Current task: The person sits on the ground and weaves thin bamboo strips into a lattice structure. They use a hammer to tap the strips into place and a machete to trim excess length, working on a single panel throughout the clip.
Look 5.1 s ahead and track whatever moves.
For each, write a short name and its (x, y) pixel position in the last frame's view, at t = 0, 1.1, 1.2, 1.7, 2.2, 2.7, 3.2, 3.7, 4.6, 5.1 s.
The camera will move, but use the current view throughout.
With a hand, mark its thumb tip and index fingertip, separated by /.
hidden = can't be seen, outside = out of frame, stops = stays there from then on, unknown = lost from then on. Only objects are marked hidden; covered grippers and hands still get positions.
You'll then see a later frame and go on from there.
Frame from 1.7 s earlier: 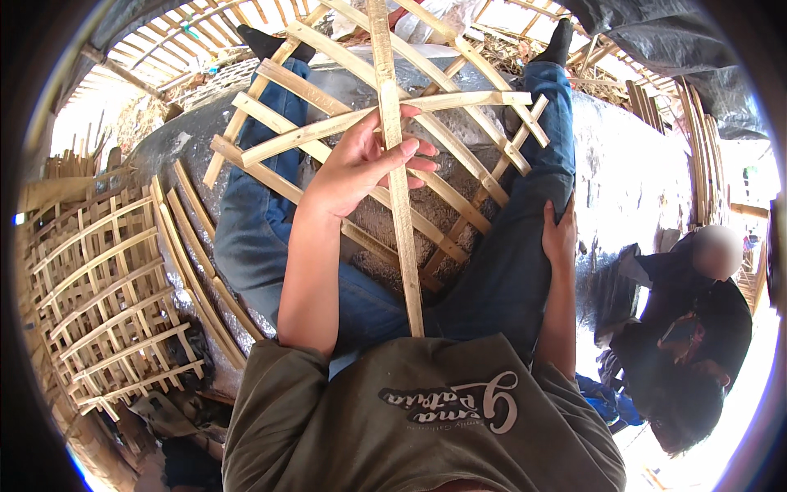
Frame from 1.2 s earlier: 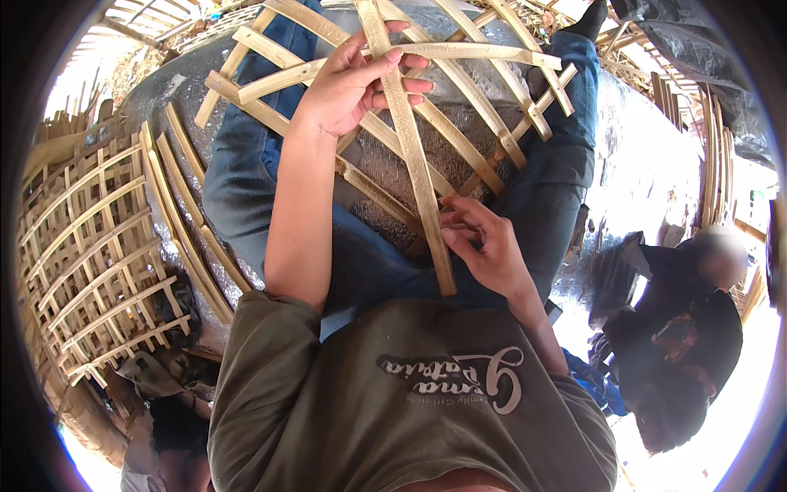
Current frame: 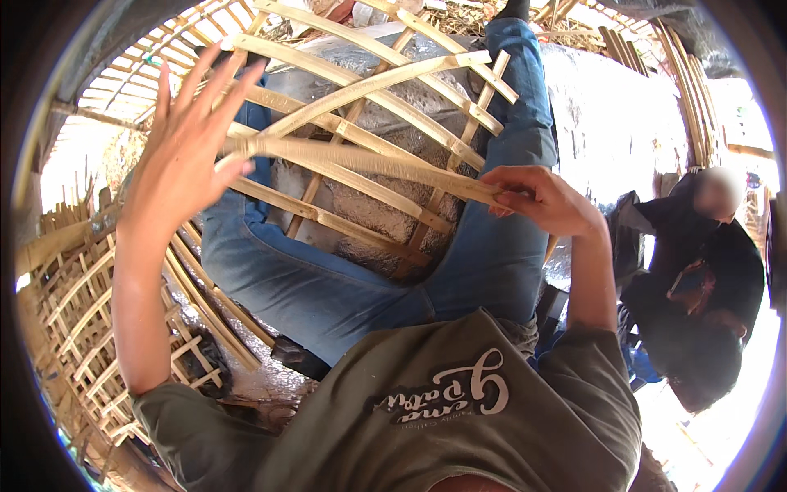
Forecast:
long flat bamboo strip: (363, 161) (373, 194) (375, 189) (365, 188) (378, 187) (385, 180) (373, 184) (368, 184) (346, 173) (333, 167)
curved steel machete: hidden (553, 147) (553, 147) (561, 157) (566, 156) (300, 158) (306, 170) (283, 132) (275, 136) (416, 30)
left hand: (242, 156)/(264, 69) (358, 236)/(370, 235) (365, 233)/(378, 232) (361, 227)/(376, 235) (381, 220)/(383, 237) (385, 231)/(378, 246) (385, 238)/(370, 251) (378, 227)/(367, 242) (358, 220)/(351, 236) (345, 210)/(343, 216)
right hand: (502, 197)/(484, 183) (557, 198)/(573, 200) (554, 193)/(571, 197) (568, 187)/(578, 194) (536, 168)/(542, 174) (436, 196)/(437, 178) (435, 168)/(434, 149) (432, 147)/(434, 131) (412, 116)/(405, 93) (434, 65)/(435, 62)

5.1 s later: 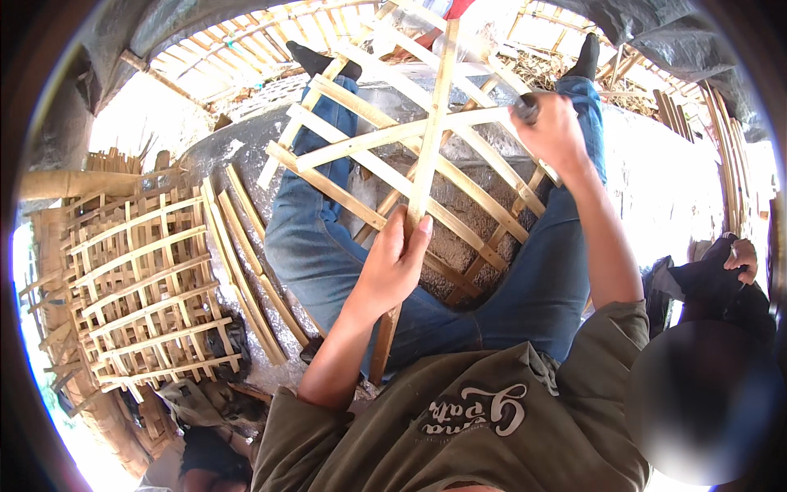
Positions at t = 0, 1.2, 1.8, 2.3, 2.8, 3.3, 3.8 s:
long flat bamboo strip: (422, 184) (449, 186) (449, 191) (452, 202) (436, 195) (446, 200) (428, 195)
curved steel machete: (504, 76) (515, 40) (383, 113) (535, 29) (517, 76) (379, 167) (512, 43)
left hand: (426, 225)/(421, 231) (449, 249)/(438, 243) (449, 241)/(435, 244) (444, 266)/(427, 260) (436, 244)/(424, 240) (447, 253)/(435, 254) (440, 251)/(427, 244)
right hand: (519, 112)/(519, 110) (533, 80)/(549, 83) (514, 148)/(517, 140) (565, 72)/(569, 67) (525, 105)/(538, 113) (511, 182)/(507, 162) (560, 109)/(573, 116)

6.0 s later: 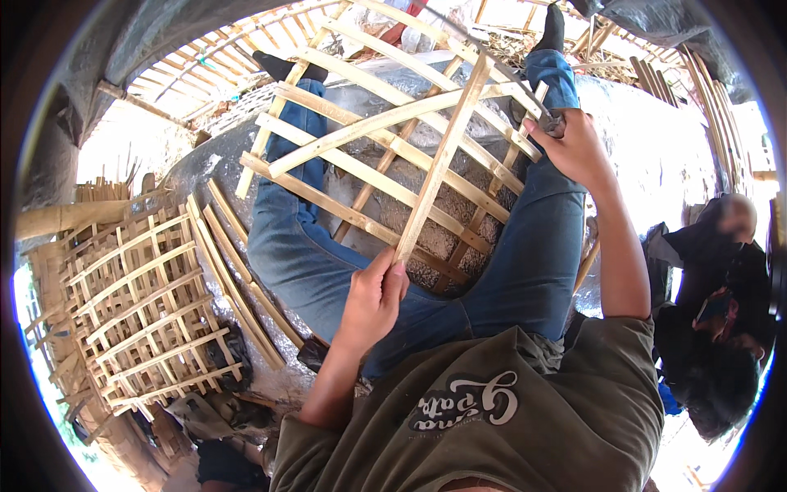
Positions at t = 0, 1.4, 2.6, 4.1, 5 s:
long flat bamboo strip: (424, 203) (336, 243) (338, 115) (409, 130) (432, 133)
curved steel machete: (498, 68) (475, 108) (511, 68) (360, 116) (392, 68)
left hand: (397, 264)/(409, 257) (283, 236)/(295, 220) (372, 191)/(391, 190) (406, 226)/(416, 245) (424, 254)/(425, 258)
right hand: (528, 122)/(547, 126) (511, 242)/(506, 229) (481, 191)/(488, 204) (475, 165)/(473, 152) (477, 126)/(491, 117)

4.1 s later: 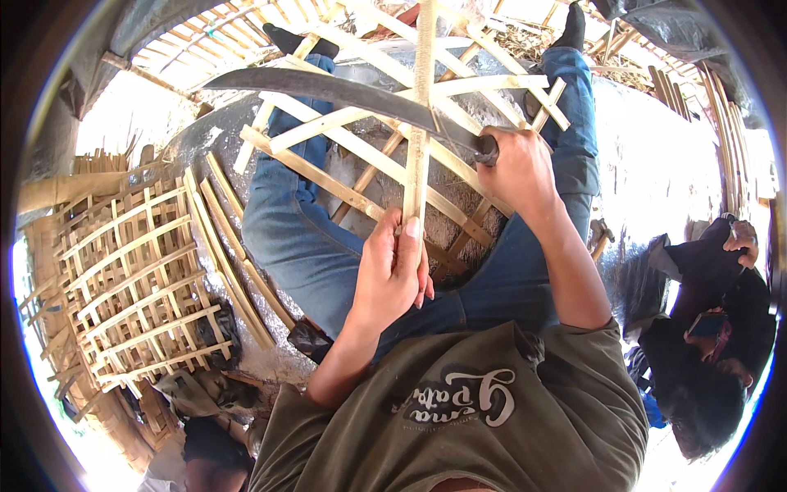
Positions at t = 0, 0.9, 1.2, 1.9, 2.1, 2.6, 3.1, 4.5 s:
long flat bamboo strip: (421, 117) (445, 122) (439, 118) (442, 93) (436, 89) (462, 107) (463, 119) (453, 101)
curved steel machete: (369, 98) (407, 52) (358, 106) (390, 25) (350, 53) (395, 86) (446, 72) (361, 118)
left hand: (410, 218)/(418, 239) (427, 249)/(428, 252) (427, 252)/(422, 232) (426, 244)/(420, 225) (419, 242)/(416, 228) (427, 229)/(430, 229) (438, 222)/(438, 219) (422, 221)/(419, 236)
right hand: (485, 159)/(484, 145) (491, 120)/(506, 111) (495, 146)/(490, 117) (487, 86)/(497, 81) (481, 93)/(488, 81) (478, 147)/(494, 145) (486, 159)/(499, 158) (509, 143)/(502, 133)

